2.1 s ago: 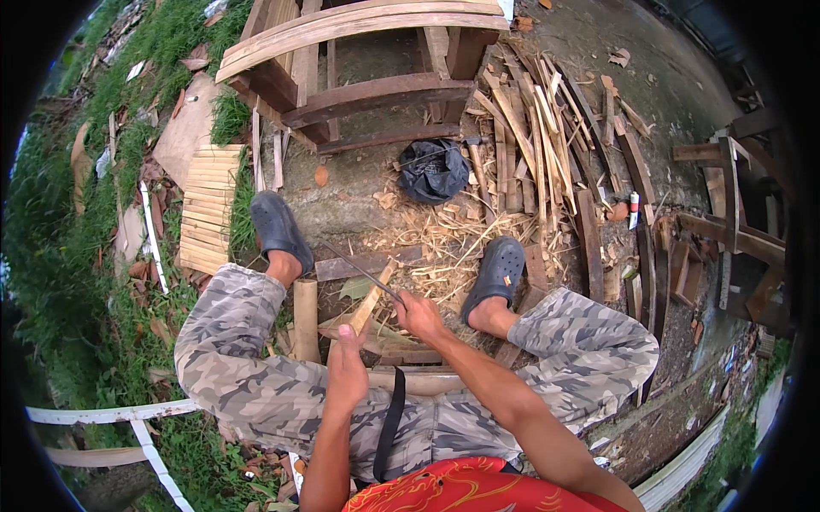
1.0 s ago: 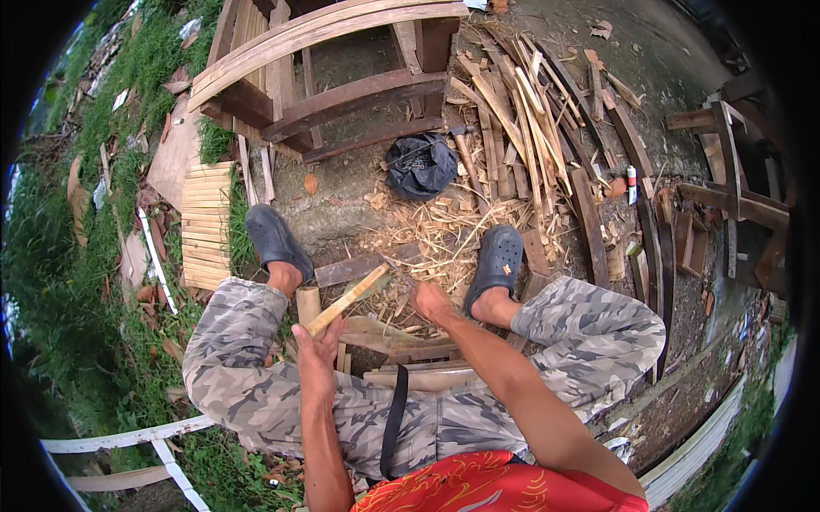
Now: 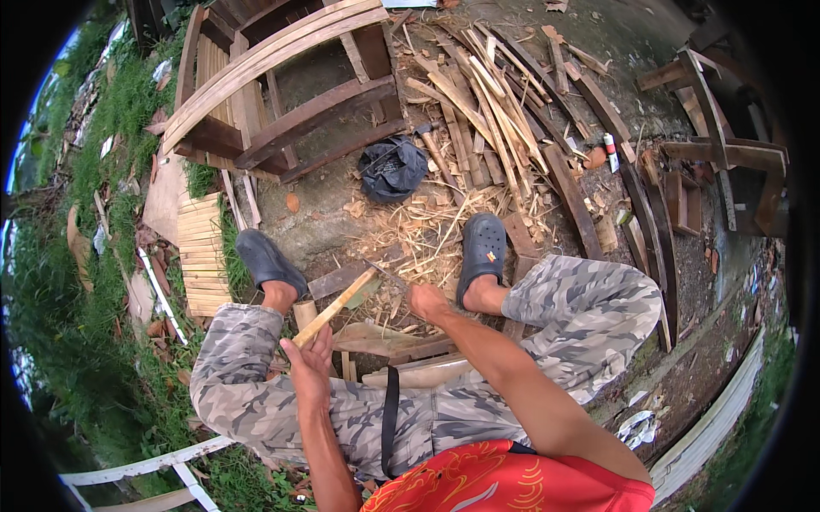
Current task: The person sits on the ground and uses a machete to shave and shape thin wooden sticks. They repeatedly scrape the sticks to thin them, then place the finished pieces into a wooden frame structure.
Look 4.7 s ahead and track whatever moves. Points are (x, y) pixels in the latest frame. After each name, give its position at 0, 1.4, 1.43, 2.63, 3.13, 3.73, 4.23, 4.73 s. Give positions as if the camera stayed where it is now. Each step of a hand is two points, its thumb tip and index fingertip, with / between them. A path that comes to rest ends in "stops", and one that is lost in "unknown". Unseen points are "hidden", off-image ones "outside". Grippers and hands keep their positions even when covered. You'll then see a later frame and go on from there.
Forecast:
long steel machete: (391, 275) (397, 275) (399, 278) (330, 299) (324, 290) (331, 298) (395, 273) (360, 272)
thin pale bamboo slat: (332, 310) (342, 309) (341, 309) (352, 315) (348, 312) (338, 313) (340, 307) (331, 310)
left hand: (280, 339)/(315, 323) (335, 327)/(326, 319) (334, 326)/(325, 319) (342, 343)/(335, 342) (334, 342)/(327, 338) (325, 345)/(319, 338) (323, 340)/(317, 345) (315, 335)/(312, 342)
right hand: (409, 296)/(414, 294) (428, 295)/(431, 293) (429, 297)/(433, 295) (373, 329)/(379, 325) (378, 315)/(384, 314) (386, 307)/(390, 301) (414, 292)/(420, 294) (389, 296)/(396, 297)

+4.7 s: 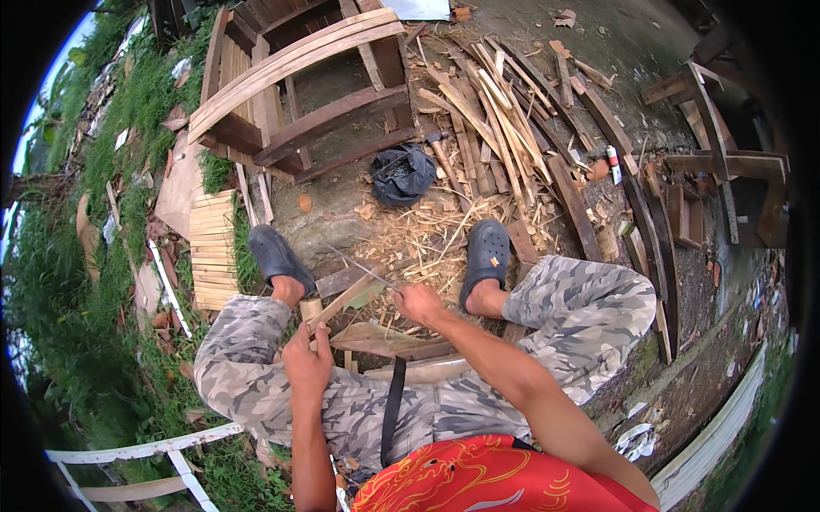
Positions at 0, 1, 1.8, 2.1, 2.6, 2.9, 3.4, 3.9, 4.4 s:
long steel machete: (368, 271) (352, 288) (375, 280) (380, 280) (382, 284) (401, 268) (387, 261) (369, 301) (346, 298)
left hand: (321, 326)/(318, 333) (338, 349)/(333, 337) (325, 348)/(322, 341) (321, 349)/(320, 346) (324, 342)/(323, 341) (300, 327)/(308, 329) (297, 320)/(295, 304) (309, 324)/(314, 303) (320, 316)/(313, 307)
right hand: (395, 296)/(401, 297) (386, 318)/(392, 316) (406, 302)/(411, 300) (404, 302)/(412, 302) (424, 299)/(426, 300) (433, 289)/(438, 289) (413, 291)/(427, 297) (393, 330)/(405, 332) (378, 334)/(390, 339)

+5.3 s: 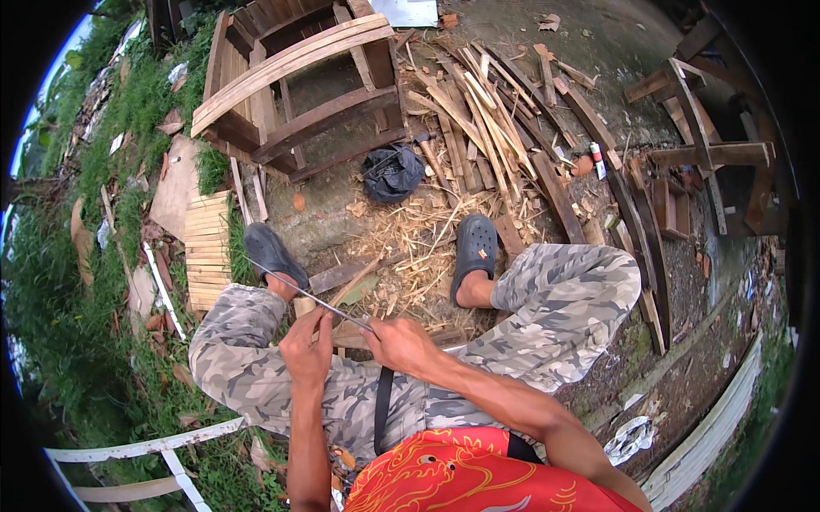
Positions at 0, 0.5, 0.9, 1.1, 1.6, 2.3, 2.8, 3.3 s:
long steel machete: (316, 301) (323, 291) (313, 292) (323, 285) (361, 270) (378, 272) (387, 275) (450, 219)
thin pale bamboo slat: (346, 289) (346, 291) (345, 289) (341, 290) (345, 283) (334, 290) (330, 284) (334, 206)
left hand: (326, 316)/(321, 309) (323, 322)/(318, 314) (319, 323)/(314, 316) (316, 321)/(311, 315) (315, 311)/(310, 305) (310, 316)/(306, 310) (301, 306)/(297, 303) (283, 243)/(280, 245)
right hand: (366, 332)/(376, 331) (365, 329)/(372, 329) (363, 322)/(372, 322) (366, 315)/(373, 316) (381, 301)/(387, 305) (397, 297)/(401, 300) (407, 308)/(411, 309) (488, 253)/(493, 250)

